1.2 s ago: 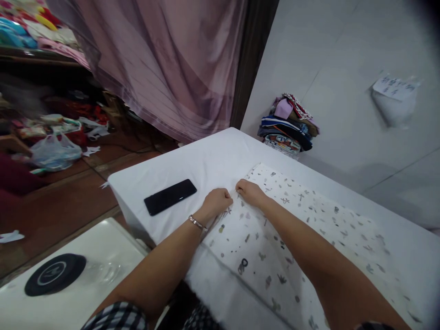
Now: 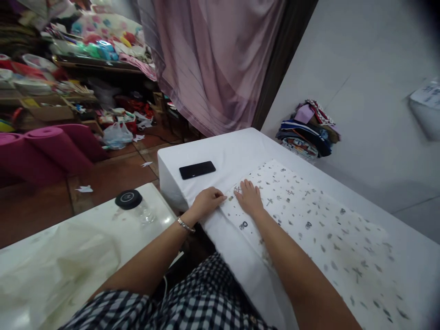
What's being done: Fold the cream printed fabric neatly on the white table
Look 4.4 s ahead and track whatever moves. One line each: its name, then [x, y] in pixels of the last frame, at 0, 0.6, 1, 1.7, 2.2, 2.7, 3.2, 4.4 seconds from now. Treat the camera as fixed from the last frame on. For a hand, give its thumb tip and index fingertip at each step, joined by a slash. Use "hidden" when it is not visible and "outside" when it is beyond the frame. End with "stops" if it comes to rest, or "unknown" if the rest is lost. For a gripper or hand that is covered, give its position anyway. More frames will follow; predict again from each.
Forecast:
left hand: [225, 197]/[223, 199] [225, 202]/[221, 203] [224, 202]/[221, 204] [213, 203]/[215, 202] [218, 205]/[215, 208] [219, 201]/[219, 203] [222, 199]/[219, 203] [212, 201]/[211, 204]
right hand: [236, 192]/[241, 182] [234, 193]/[231, 191] [235, 191]/[231, 192] [220, 208]/[226, 203] [226, 202]/[225, 205] [229, 200]/[226, 203] [224, 205]/[222, 202] [218, 228]/[221, 209]

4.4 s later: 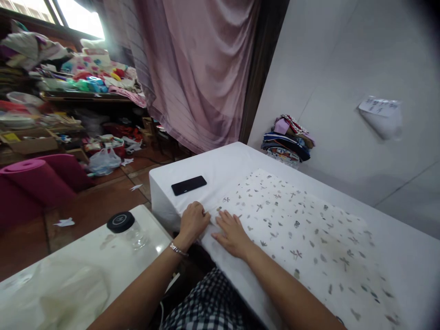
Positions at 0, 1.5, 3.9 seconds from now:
left hand: [206, 213]/[204, 216] [218, 202]/[219, 197] [224, 197]/[221, 196]
right hand: [212, 237]/[214, 219] [212, 240]/[216, 219] outside

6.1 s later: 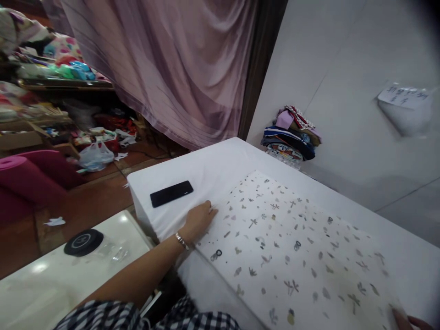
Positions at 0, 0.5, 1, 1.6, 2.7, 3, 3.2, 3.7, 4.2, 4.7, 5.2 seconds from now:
cream printed fabric: [287, 247] [281, 245] [279, 240] [275, 232] [273, 229] [275, 229] [275, 230] stops

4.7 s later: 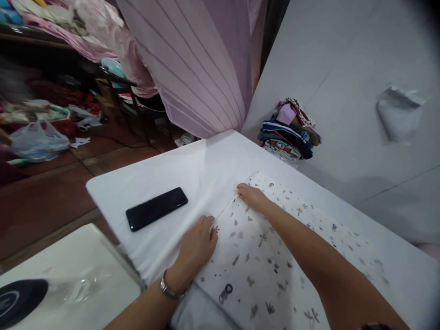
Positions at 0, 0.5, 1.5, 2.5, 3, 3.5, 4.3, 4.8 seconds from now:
cream printed fabric: [292, 252] [293, 255] [290, 253] [286, 248] [286, 244] stops
right hand: [241, 195]/[238, 197] [240, 195]/[237, 197] [246, 188]/[243, 190] [252, 184]/[247, 182] [260, 179]/[255, 177] [256, 176]/[253, 177] [253, 177]/[254, 172] [250, 180]/[253, 174]

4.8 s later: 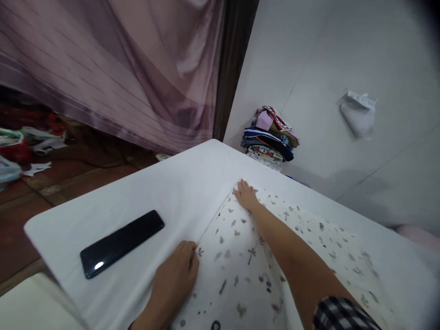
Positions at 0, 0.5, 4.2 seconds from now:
cream printed fabric: [279, 257] [293, 281] [306, 297]
left hand: [194, 253]/[197, 255] [194, 254]/[195, 254] [189, 276]/[185, 278]
right hand: [235, 190]/[238, 183] [225, 265]/[226, 241] unknown

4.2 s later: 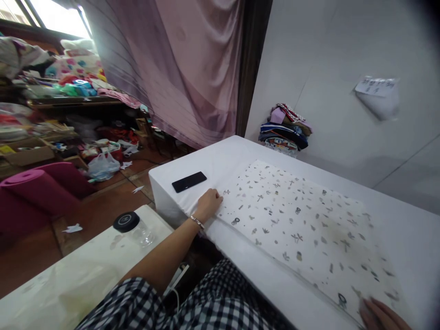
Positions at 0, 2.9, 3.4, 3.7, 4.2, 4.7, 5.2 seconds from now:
cream printed fabric: [292, 215] [284, 209] stops
left hand: [220, 198]/[218, 199] [247, 187]/[242, 178] unknown

